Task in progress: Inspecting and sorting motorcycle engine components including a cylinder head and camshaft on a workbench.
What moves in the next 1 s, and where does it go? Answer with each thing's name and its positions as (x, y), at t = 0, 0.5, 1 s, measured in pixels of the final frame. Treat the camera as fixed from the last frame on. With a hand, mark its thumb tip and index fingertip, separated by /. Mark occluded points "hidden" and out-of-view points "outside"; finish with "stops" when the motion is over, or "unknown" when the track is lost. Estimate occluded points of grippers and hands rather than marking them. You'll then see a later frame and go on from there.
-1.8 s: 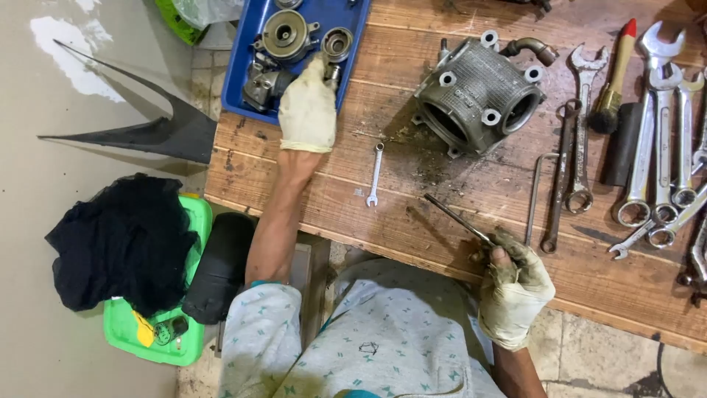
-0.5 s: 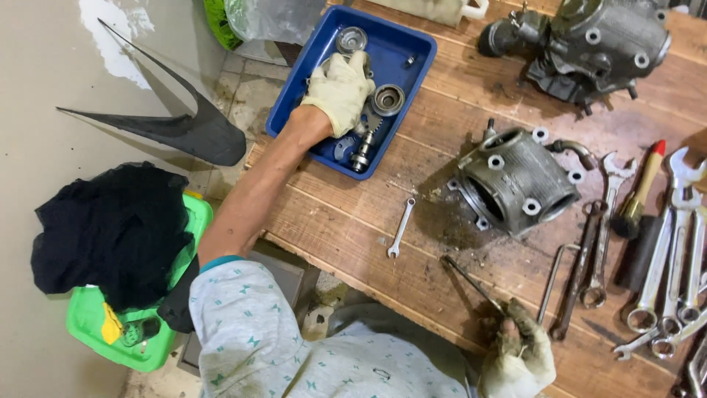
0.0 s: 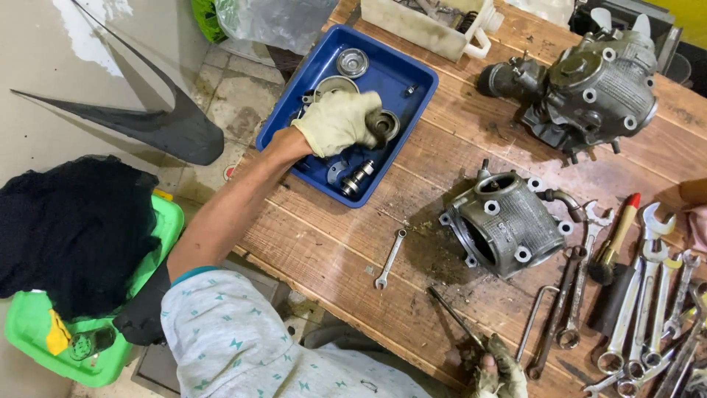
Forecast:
flat toothed cam sprocket: (372, 124) (385, 86) (394, 99)
left hand: (373, 145)/(366, 119) (376, 67)/(382, 54) (473, 277)/(518, 205)

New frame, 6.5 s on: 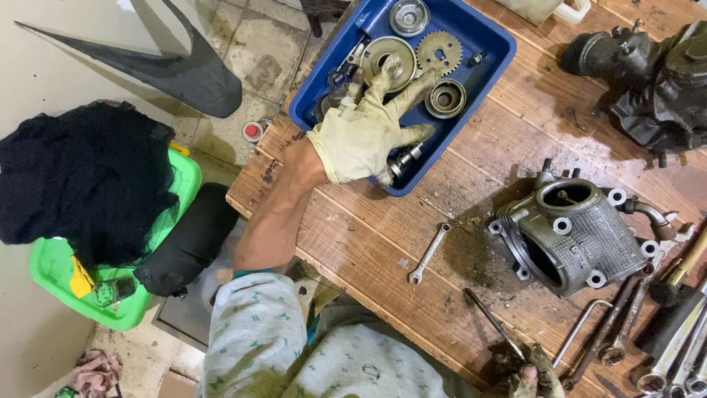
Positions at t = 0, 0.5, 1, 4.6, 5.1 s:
left hand: (392, 184)/(429, 138) (430, 162)/(441, 111) (407, 137)/(417, 82) (362, 103)/(326, 66) (415, 114)/(412, 66)

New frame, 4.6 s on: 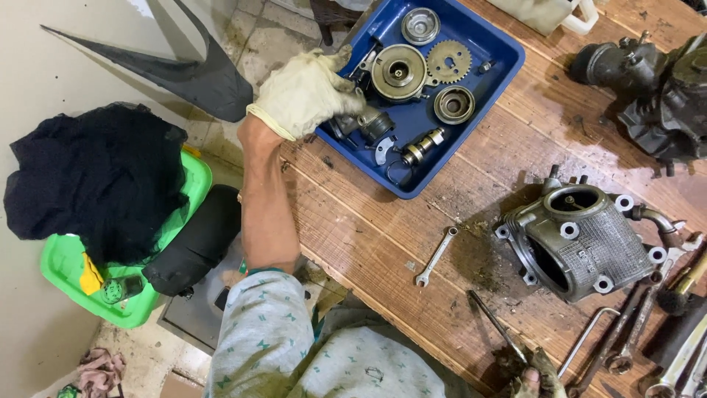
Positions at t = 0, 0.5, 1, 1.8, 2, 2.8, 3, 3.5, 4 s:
long thin metal rod: hidden (494, 321) (499, 343) (509, 365) (521, 378) outside outside outside outside
left hand: (371, 109)/(336, 74) (423, 120)/(420, 75) (498, 242)/(604, 197) (461, 257)/(451, 260) (476, 274)/(466, 275) (626, 318)/(650, 315) (594, 313)/(673, 233) (546, 296)/(663, 254) (551, 303)/(655, 244)

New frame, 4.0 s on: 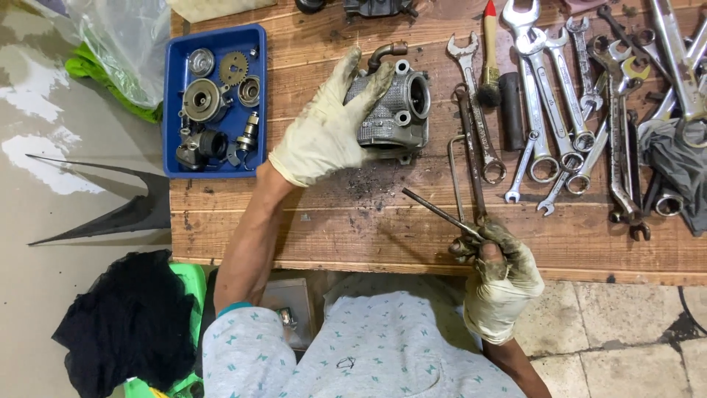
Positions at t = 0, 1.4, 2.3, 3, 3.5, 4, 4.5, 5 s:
grey cylinder head with bent pipe: (387, 111) (370, 107) (372, 109) (379, 116) (394, 132) stops
long thin metal rod: (442, 214) (422, 124) (408, 108) (397, 124) (421, 186) (414, 200) stops
left hand: (383, 160)/(385, 64) (362, 87)/(358, 52) (365, 82)/(358, 53) (368, 105)/(355, 63) (394, 158)/(369, 90) (397, 187)/(370, 97) (398, 187)/(379, 106) (397, 183)/(380, 103)
right hand: (488, 243)/(491, 233) (459, 155)/(467, 141) (450, 131)/(444, 129) (432, 159)/(417, 145) (426, 204)/(430, 212) (409, 227)/(413, 234) (427, 220)/(418, 226) (430, 228)/(428, 229)

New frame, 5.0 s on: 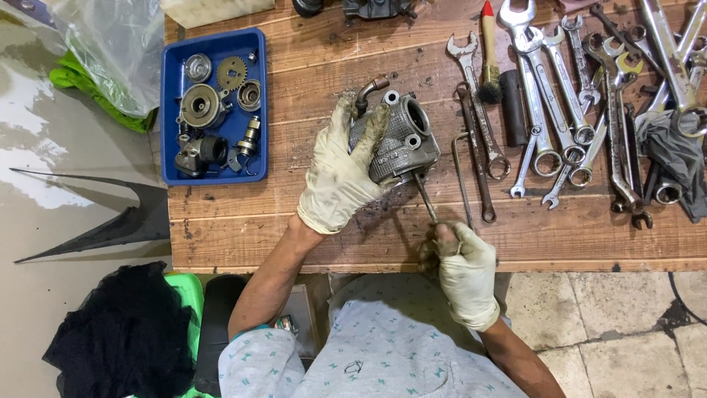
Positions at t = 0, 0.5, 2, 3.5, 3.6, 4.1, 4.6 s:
long thin metal rod: (424, 197) (425, 199) (427, 204) (425, 198) (425, 199) (421, 198) (398, 192)
left hand: (404, 181)/(385, 102) (407, 183)/(386, 102) (404, 186)/(384, 109) (402, 203)/(367, 113) (395, 203)/(361, 119) (385, 189)/(362, 130) (376, 174)/(376, 99)
right hand: (437, 225)/(435, 227) (433, 228)/(433, 229) (429, 227)/(439, 219) (441, 225)/(441, 228) (436, 226)/(437, 226) (435, 228)/(433, 232) (394, 218)/(388, 224)

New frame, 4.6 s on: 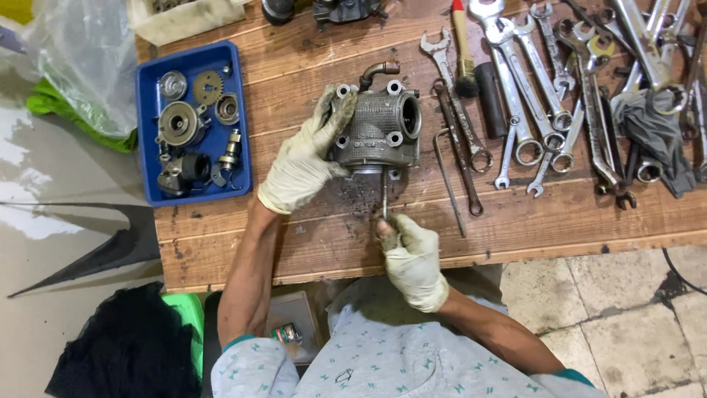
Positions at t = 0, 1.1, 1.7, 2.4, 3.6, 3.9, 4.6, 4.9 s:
grey cylinder head with bent pipe: (376, 129) (399, 107) stops
long thin metal rod: (384, 193) (374, 173) (375, 173) (367, 171) (354, 176) stops
left hand: (361, 178)/(353, 102) (357, 136)/(352, 70) (361, 200)/(362, 192) (351, 196)/(355, 194) (333, 195)/(331, 193) stops
right hand: (383, 220)/(378, 227) (388, 226)/(385, 208) (536, 201)/(553, 185) (537, 202)/(550, 183) (537, 196)/(553, 172) (557, 204)/(564, 181) (668, 116)/(686, 95) (569, 125)/(577, 107)

